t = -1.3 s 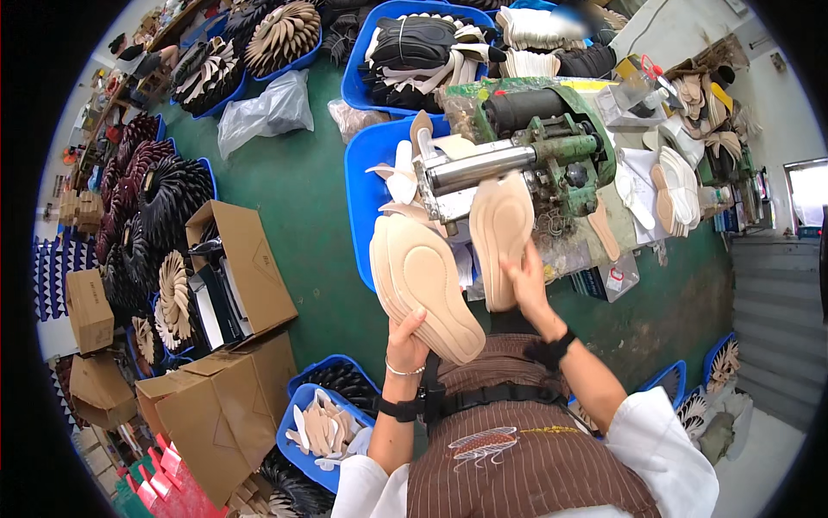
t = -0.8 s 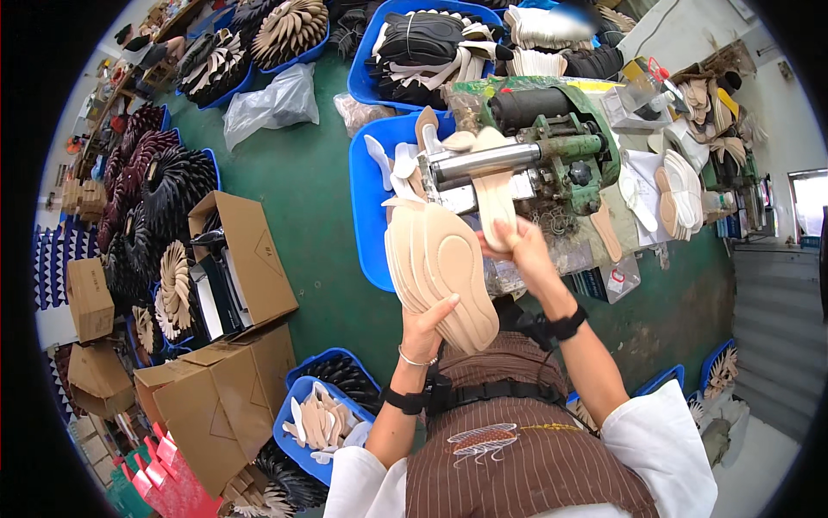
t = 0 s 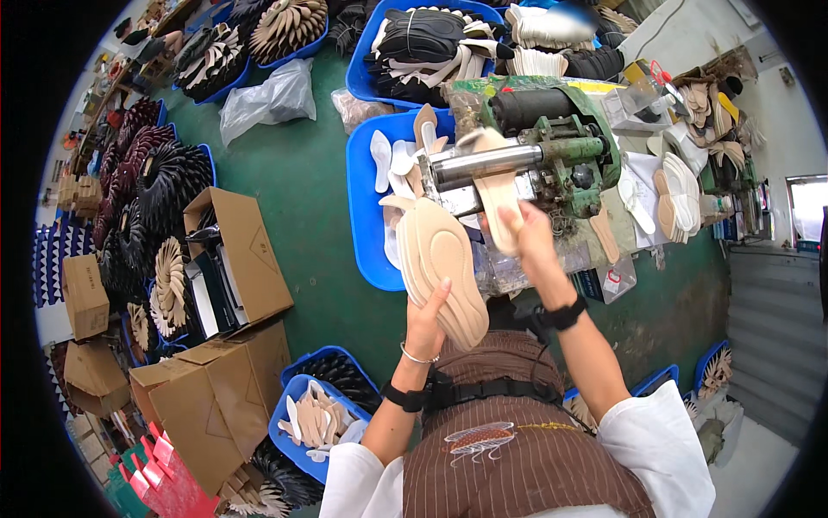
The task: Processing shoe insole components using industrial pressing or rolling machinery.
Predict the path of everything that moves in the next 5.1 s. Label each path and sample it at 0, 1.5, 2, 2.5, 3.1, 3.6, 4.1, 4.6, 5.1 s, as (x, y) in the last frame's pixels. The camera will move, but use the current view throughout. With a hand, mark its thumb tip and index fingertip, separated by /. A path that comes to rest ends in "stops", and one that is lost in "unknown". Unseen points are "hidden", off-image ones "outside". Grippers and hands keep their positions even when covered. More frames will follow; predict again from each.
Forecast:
stack of beige insoles: (440, 269) (425, 235) (435, 242) stops
beige padded insole: (498, 192) (494, 239) hidden hidden hidden hidden hidden hidden hidden
white-backed beige insole: (635, 201) (635, 201) (635, 201) (635, 201) (635, 201) (633, 198) (641, 194) (658, 184) (612, 219)
tied bundle of white insoles: (678, 198) (678, 198) (678, 198) (678, 198) (678, 198) (678, 198) (678, 198) (670, 204) (626, 219)
left hand: (443, 281)/(441, 260) (439, 258)/(441, 245) (408, 288)/(408, 279) (465, 306)/(463, 300) (413, 294)/(411, 286) (541, 269)/(531, 262) (630, 205)/(618, 204) (665, 189)/(649, 186) (614, 230)/(594, 219)
right hand: (497, 218)/(493, 218) (492, 240)/(493, 239) (600, 248)/(605, 244) (584, 277)/(581, 264) (519, 277)/(512, 271) (626, 215)/(635, 207) (646, 222)/(645, 215) (687, 213)/(680, 218) (650, 217)/(644, 213)

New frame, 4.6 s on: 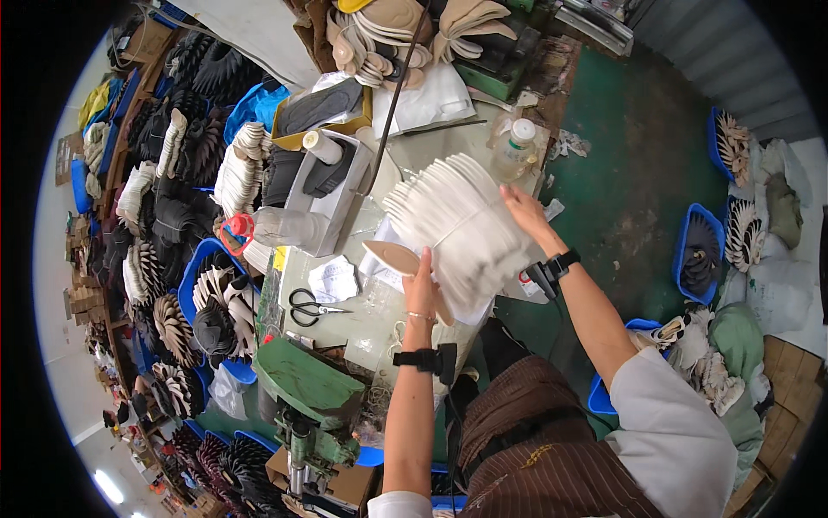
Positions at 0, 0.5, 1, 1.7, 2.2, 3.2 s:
white-backed beige insole: (408, 269) (393, 391) (386, 332) (406, 322) (330, 478) outside
tied bundle of white insoles: (459, 233) (420, 344) (424, 341) (421, 335) stops
white-backed beige insole: hidden hidden hidden (452, 233) (358, 434) (357, 483)
left hand: (424, 253)/(419, 250) (416, 376)/(399, 374) (418, 316)/(369, 323) (438, 310)/(384, 307) (383, 438)/(370, 417) outside
right hand: (500, 192)/(508, 188) (436, 318)/(440, 292) (438, 326)/(434, 301) (461, 249)/(468, 246) (395, 451)/(361, 427) (355, 484)/(348, 474)

